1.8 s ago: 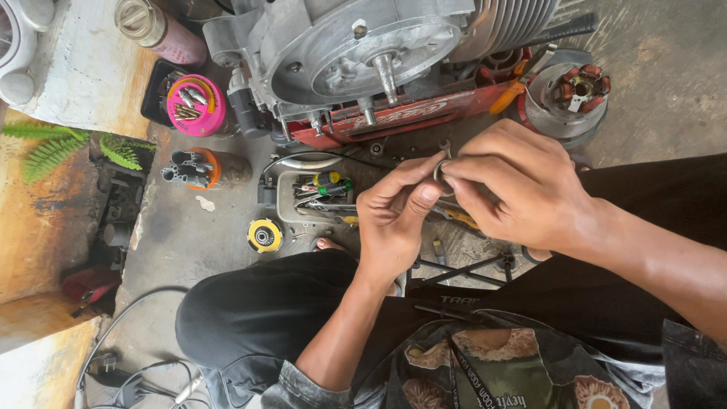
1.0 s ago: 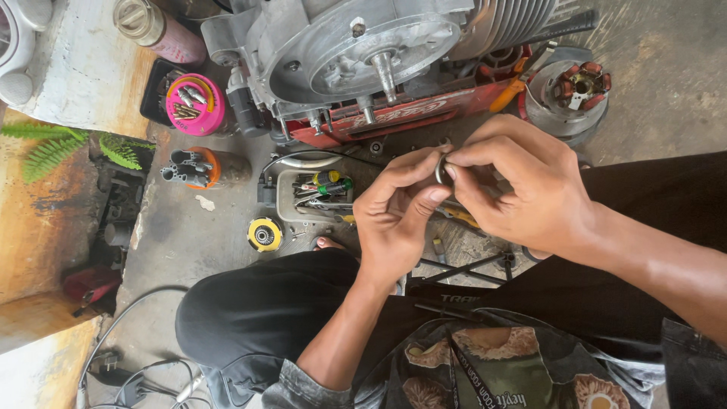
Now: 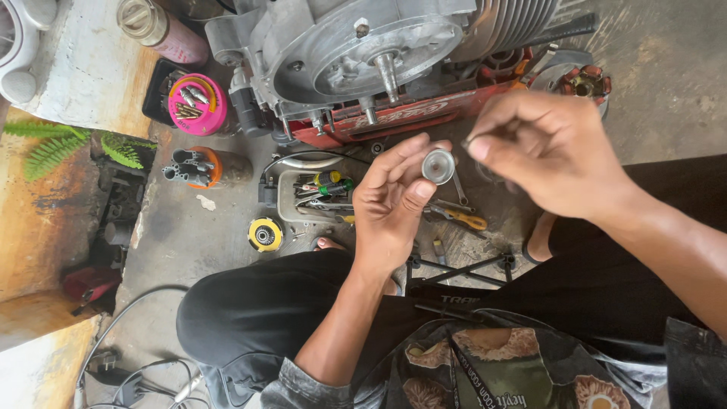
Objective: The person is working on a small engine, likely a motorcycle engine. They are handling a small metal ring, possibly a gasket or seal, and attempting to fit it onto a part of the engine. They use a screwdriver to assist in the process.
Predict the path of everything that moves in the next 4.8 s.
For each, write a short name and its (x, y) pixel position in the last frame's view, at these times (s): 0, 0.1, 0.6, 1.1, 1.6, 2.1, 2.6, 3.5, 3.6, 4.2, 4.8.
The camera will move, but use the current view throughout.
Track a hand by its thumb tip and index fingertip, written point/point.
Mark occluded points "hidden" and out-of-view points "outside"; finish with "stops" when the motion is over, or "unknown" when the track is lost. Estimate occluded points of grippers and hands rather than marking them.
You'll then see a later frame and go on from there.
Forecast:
round silver metal cap: (438, 167) (436, 167) (420, 152) (411, 173) (415, 171) (405, 166) (383, 173) (382, 167) (380, 167) (379, 167) (370, 164)
small dark screw: (467, 143) (477, 134) (477, 119) (465, 128) (460, 131) (457, 138) (431, 179) hidden hidden hidden hidden
left hand: (431, 186)/(423, 140) (427, 189)/(423, 140) (413, 160)/(420, 127) (414, 168)/(430, 154) (412, 166)/(431, 146) (402, 167)/(410, 132) (375, 180)/(383, 147) (373, 171)/(385, 144) (372, 171)/(384, 146) (371, 170)/(382, 145) (362, 167)/(375, 142)
right hand: (474, 148)/(473, 146) (486, 137)/(485, 136) (487, 124)/(488, 115) (474, 133)/(477, 124) (467, 139)/(470, 129) (465, 149)/(468, 139) (439, 189)/(437, 188) (440, 196)/(441, 194) (442, 190)/(440, 187) (438, 159)/(433, 157) (427, 163)/(424, 163)

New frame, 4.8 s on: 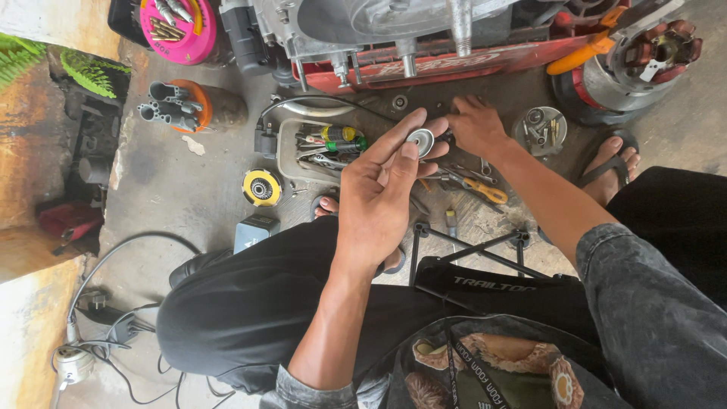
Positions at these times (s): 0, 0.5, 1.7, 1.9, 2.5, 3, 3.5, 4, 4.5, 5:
round silver metal cap: (419, 143) (416, 141) (390, 156) (392, 156) (402, 158) (397, 152) (400, 151) stops
left hand: (410, 148)/(426, 112) (409, 146)/(423, 110) (383, 165)/(397, 113) (387, 163)/(400, 113) (399, 165)/(411, 115) (385, 159)/(402, 110) (389, 158)/(405, 106) (395, 153)/(410, 106) (400, 154)/(414, 107) (391, 154)/(407, 109)
right hand: (454, 124)/(450, 122) (437, 117)/(433, 109) outside/(524, 1) outside outside outside outside/(503, 2) outside outside outside/(492, 24)

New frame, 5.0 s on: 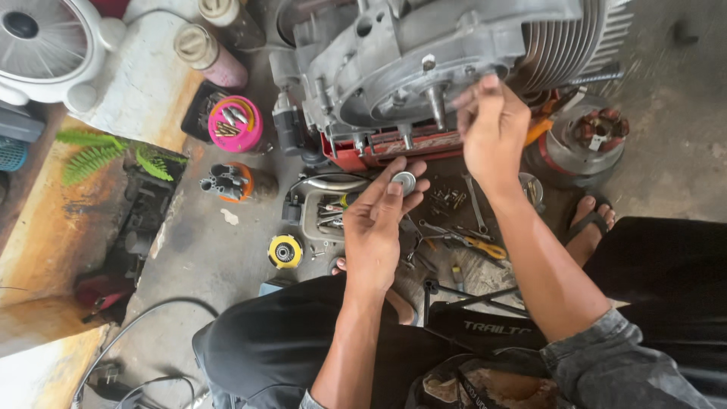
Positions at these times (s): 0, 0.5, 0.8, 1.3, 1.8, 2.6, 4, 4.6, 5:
right hand: (498, 77)/(452, 111) (457, 183)/(447, 181) (458, 184)/(452, 181) (451, 187)/(450, 182) (456, 189)/(452, 183) (460, 189)/(455, 182) (457, 194)/(451, 192) (452, 193)/(452, 196) (460, 185)/(453, 187)

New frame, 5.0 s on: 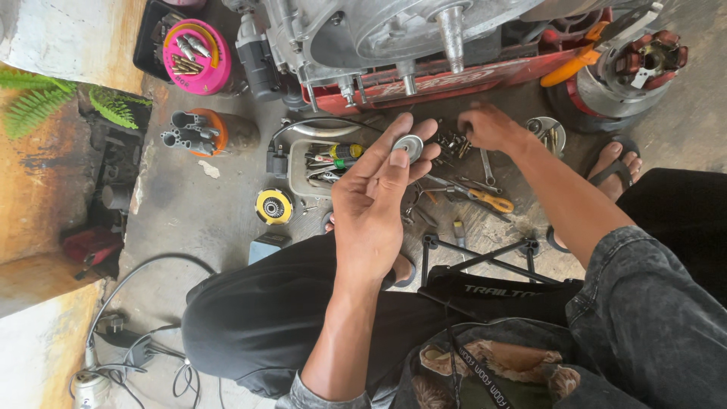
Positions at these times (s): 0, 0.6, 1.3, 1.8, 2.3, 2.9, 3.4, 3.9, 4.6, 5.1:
round silver metal cap: (408, 149) (410, 149) (409, 148) (409, 148) (410, 148) (405, 162) (397, 161) (397, 167) (399, 166) (405, 168)
small screw with washer: hidden hidden hidden hidden (457, 131) (433, 149) (426, 147) (429, 147) (432, 151) (435, 148)
left hand: (403, 153)/(411, 117) (404, 155)/(412, 119) (402, 155)/(410, 119) (404, 153)/(409, 118) (411, 155)/(413, 119) (428, 156)/(414, 136) (420, 158)/(412, 141) (419, 159)/(418, 139) (422, 156)/(416, 135) (431, 158)/(427, 143)
right hand: (470, 129)/(462, 130) (475, 142)/(460, 137) (466, 131)/(469, 136) (468, 131)/(468, 132) (455, 132)/(463, 138) (443, 148)/(441, 156) (434, 152)/(434, 144) (435, 149)/(432, 144) (443, 153)/(440, 153) (442, 149)/(442, 147)

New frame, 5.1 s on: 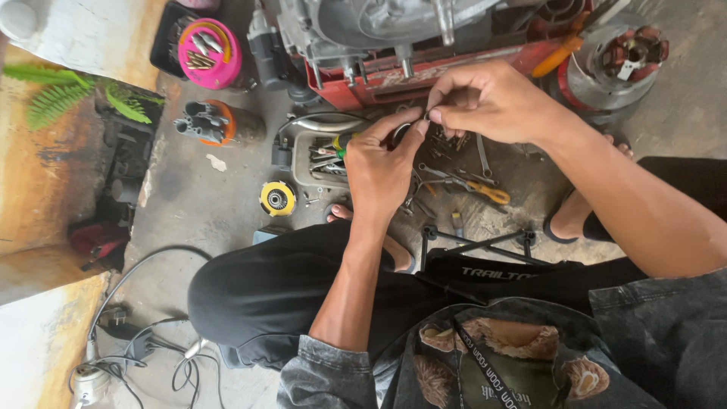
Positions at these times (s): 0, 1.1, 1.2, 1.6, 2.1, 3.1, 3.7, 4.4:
right hand: (434, 118)/(434, 116) (460, 131)/(458, 125) (459, 132)/(458, 126) (452, 134)/(451, 132) (425, 129)/(424, 134) (421, 118)/(423, 112) (434, 120)/(423, 122) (454, 141)/(450, 133)

